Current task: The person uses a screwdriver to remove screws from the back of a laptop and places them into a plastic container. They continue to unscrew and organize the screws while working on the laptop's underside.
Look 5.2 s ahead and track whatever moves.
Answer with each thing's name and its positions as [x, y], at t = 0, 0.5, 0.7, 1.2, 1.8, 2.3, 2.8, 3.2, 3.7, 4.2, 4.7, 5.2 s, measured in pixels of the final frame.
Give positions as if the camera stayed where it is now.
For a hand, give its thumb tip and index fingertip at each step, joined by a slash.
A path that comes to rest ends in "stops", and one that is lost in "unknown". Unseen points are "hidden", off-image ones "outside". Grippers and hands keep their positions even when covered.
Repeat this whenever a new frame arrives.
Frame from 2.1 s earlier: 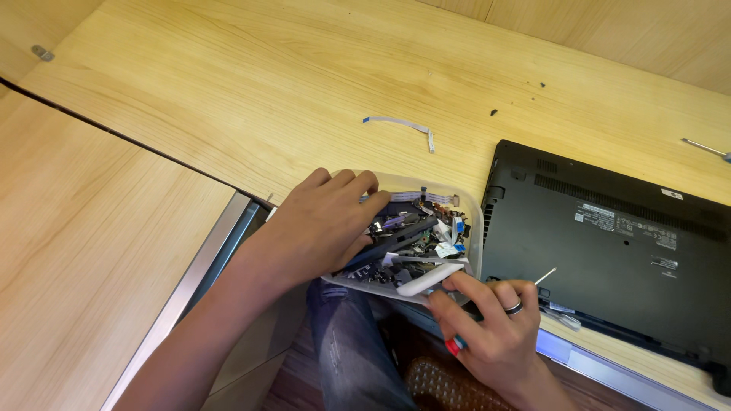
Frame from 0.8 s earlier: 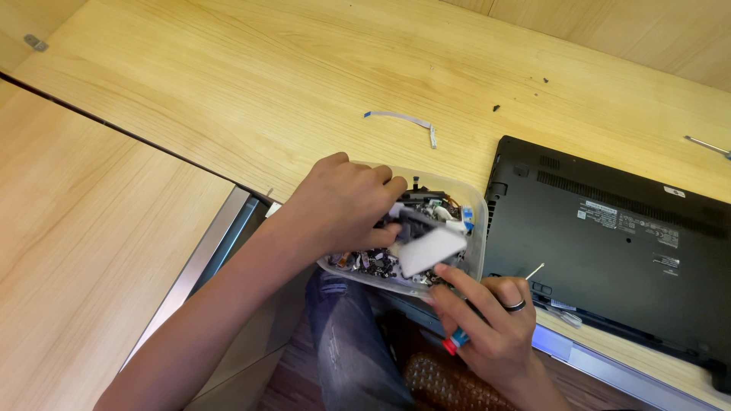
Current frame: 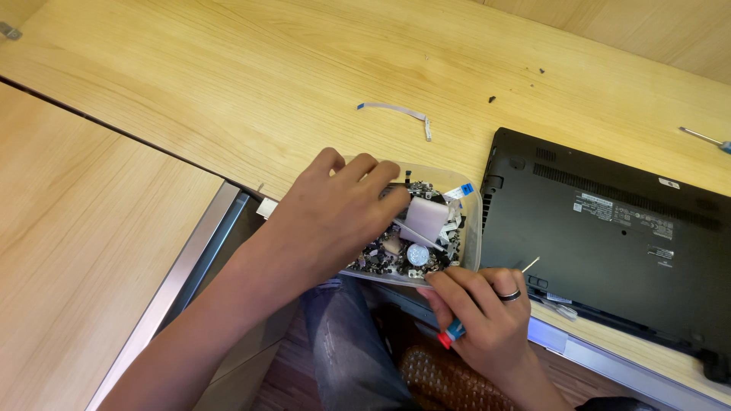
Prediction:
left hand: [372, 203]/[384, 205] [379, 216]/[381, 217] [379, 234]/[384, 229] [376, 238]/[378, 230] [373, 209]/[373, 200] [370, 204]/[383, 201] [379, 208]/[380, 208] [394, 204]/[382, 202] [384, 199]/[384, 194] [374, 200]/[371, 203] [383, 200]/[371, 205] [386, 201]/[376, 203]

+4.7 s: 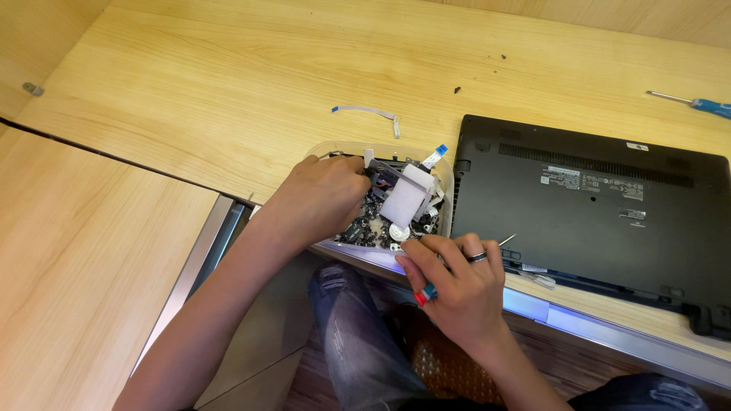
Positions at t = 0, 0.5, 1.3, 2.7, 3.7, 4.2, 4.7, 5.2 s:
teal screwdriver with red cap: [448, 281] [449, 282] outside outside outside outside outside outside
black laptop: [593, 215] [593, 215] [593, 215] [593, 215] [568, 216] stops
left hand: [358, 192]/[349, 199] [359, 192]/[352, 196] [549, 289]/[544, 295] [645, 293]/[643, 297] [633, 248]/[643, 232] [656, 253]/[663, 252] [618, 198]/[620, 192] [618, 201]/[622, 190]
right hand: [401, 251]/[407, 247] [403, 252]/[409, 247] outside outside outside outside outside outside

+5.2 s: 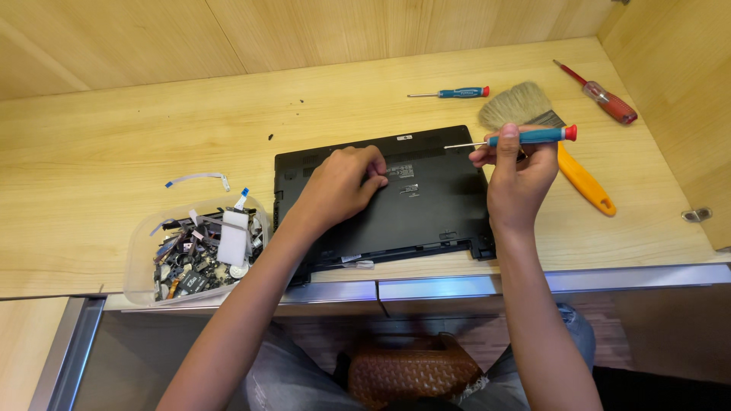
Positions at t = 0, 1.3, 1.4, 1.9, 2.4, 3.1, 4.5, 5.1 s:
teal screwdriver with red cap: [522, 138] [400, 142] [399, 142] [368, 145] [364, 143] [366, 138] [342, 145] [356, 146]
left hand: [380, 184]/[378, 175] [367, 186]/[368, 174] [367, 185]/[367, 174] [341, 149]/[351, 110] [361, 144]/[374, 111] [360, 141]/[371, 105] [343, 143]/[338, 106] [344, 140]/[351, 119]
right hand: [512, 125]/[506, 134] [378, 151]/[390, 158] [377, 152]/[389, 159] [352, 163]/[377, 156] [362, 156]/[354, 147] [362, 154]/[367, 142] [340, 163]/[347, 147] [363, 162]/[359, 153]

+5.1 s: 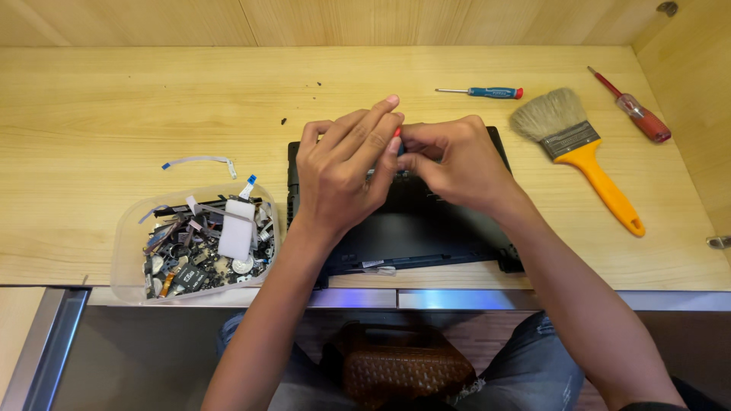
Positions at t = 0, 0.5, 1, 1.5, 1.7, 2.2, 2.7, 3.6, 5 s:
teal screwdriver with red cap: [400, 145] [438, 153] [424, 144] [425, 143] [423, 143] [423, 133] [471, 120] [479, 112] [335, 162]
left hand: [395, 139]/[406, 115] [432, 154]/[446, 128] [410, 155]/[423, 112] [380, 151]/[396, 121] [380, 155]/[392, 132] [369, 161]/[351, 139] [359, 154]/[347, 141] [287, 159]/[293, 143] [332, 244]/[282, 227]
right hand: [400, 162]/[396, 152] [412, 164]/[422, 147] [411, 161]/[412, 153] [404, 152]/[405, 141] [402, 156]/[403, 145] [404, 137]/[414, 130] [462, 107]/[465, 105] [463, 105]/[464, 98] [328, 178]/[320, 171]

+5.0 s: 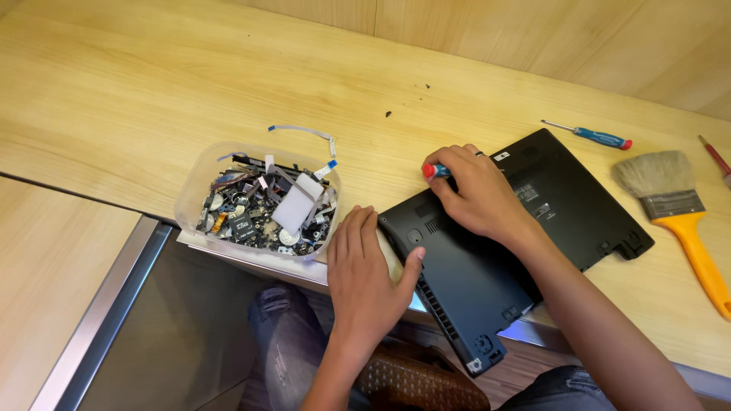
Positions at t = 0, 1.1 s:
teal screwdriver with red cap: [445, 170] [423, 210]
left hand: [420, 249]/[377, 214] [436, 271]/[393, 240]
right hand: [433, 183]/[426, 173] [405, 223]/[413, 215]

